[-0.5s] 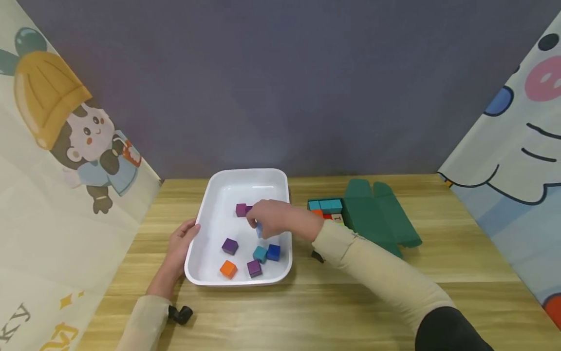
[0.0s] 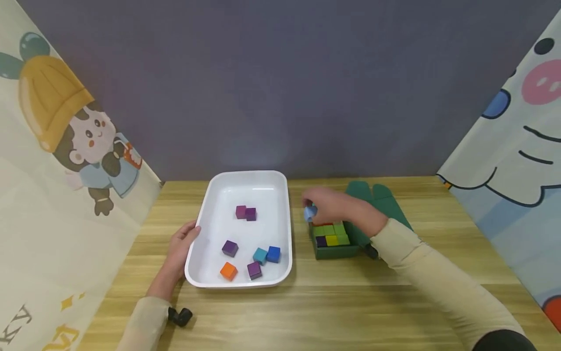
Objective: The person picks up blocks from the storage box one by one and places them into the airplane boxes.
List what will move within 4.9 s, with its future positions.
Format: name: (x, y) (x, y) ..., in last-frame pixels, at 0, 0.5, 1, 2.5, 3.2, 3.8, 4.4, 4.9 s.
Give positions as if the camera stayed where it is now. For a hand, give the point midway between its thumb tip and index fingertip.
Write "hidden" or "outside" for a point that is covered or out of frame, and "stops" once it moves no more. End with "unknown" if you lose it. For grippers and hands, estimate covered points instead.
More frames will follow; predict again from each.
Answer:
light blue cube: (310, 213) (327, 214) stops
teal cube: (260, 255) (260, 255) (260, 255) (260, 255) (258, 258) (269, 248) (335, 216) (340, 213)
right hand: (309, 215) (328, 217) (326, 219) (266, 265) (262, 260) (272, 252) (335, 220) (342, 217)

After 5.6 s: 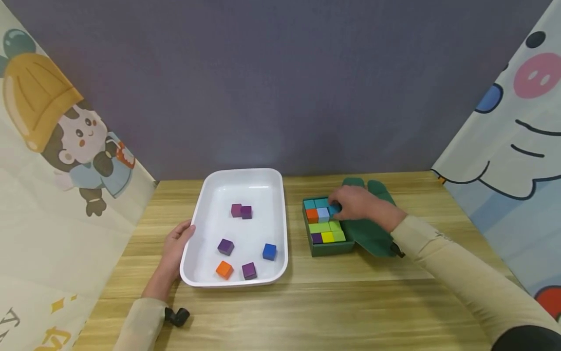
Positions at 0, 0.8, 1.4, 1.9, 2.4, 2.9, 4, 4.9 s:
dark blue cube: (269, 252) (269, 252) (269, 252) (267, 256) (264, 258) (270, 248) (316, 222) (314, 224)
right hand: (334, 215) (331, 216) (288, 255) (271, 260) (266, 261) (273, 255) (315, 227) (314, 227)

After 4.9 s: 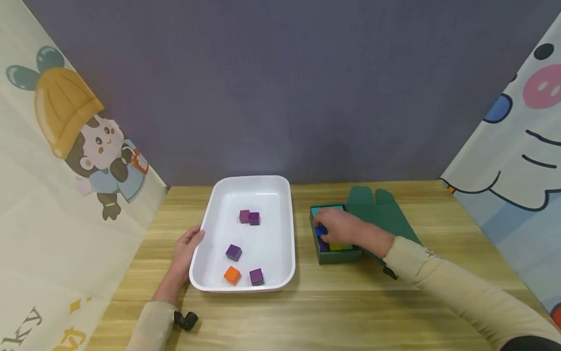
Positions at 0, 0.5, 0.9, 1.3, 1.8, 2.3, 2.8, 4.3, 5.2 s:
orange cube: (232, 275) (232, 275) (232, 275) (232, 275) (231, 279) (238, 263) (294, 234) (333, 229) (331, 228)
right hand: (321, 235) (317, 237) (272, 260) (233, 285) (231, 284) (238, 271) (292, 240) (334, 233) (327, 237)

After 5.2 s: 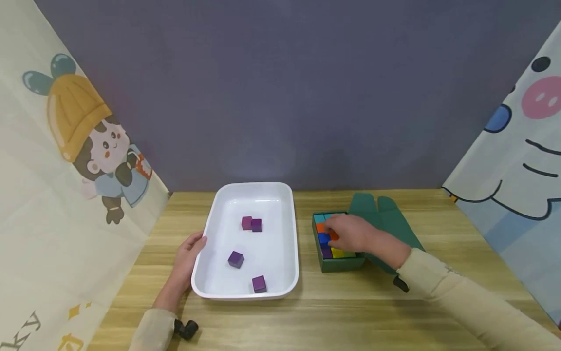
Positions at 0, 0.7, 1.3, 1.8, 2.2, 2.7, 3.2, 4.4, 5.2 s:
purple cube: (259, 284) (259, 284) (256, 287) (261, 274) (306, 242) (346, 230) (346, 234) (346, 239) (346, 239)
right hand: (330, 244) (264, 284) (261, 290) (266, 281) (307, 251) (348, 234) (350, 238) (305, 231) (247, 220)

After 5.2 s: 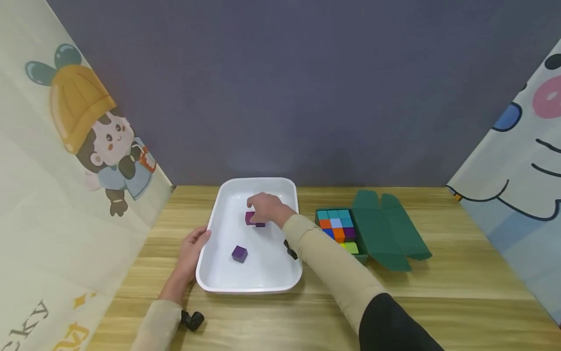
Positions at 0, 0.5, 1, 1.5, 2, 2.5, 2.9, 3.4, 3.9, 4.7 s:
magenta-purple cube: (249, 217) (248, 216) (253, 211) (315, 219) (330, 242) stops
right hand: (251, 215) (252, 220) (257, 217) (316, 228) (333, 248) (335, 251) (334, 250) (333, 250) (293, 236) (258, 219)

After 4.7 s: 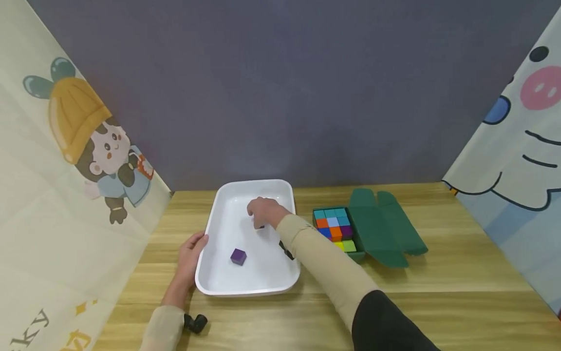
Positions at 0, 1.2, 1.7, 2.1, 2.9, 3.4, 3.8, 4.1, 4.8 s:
purple cube: (260, 225) (297, 216) (340, 234) (339, 239) stops
right hand: (256, 221) (296, 223) (339, 237) (340, 244) (338, 247) (335, 242) (305, 225) (238, 246) (234, 261)

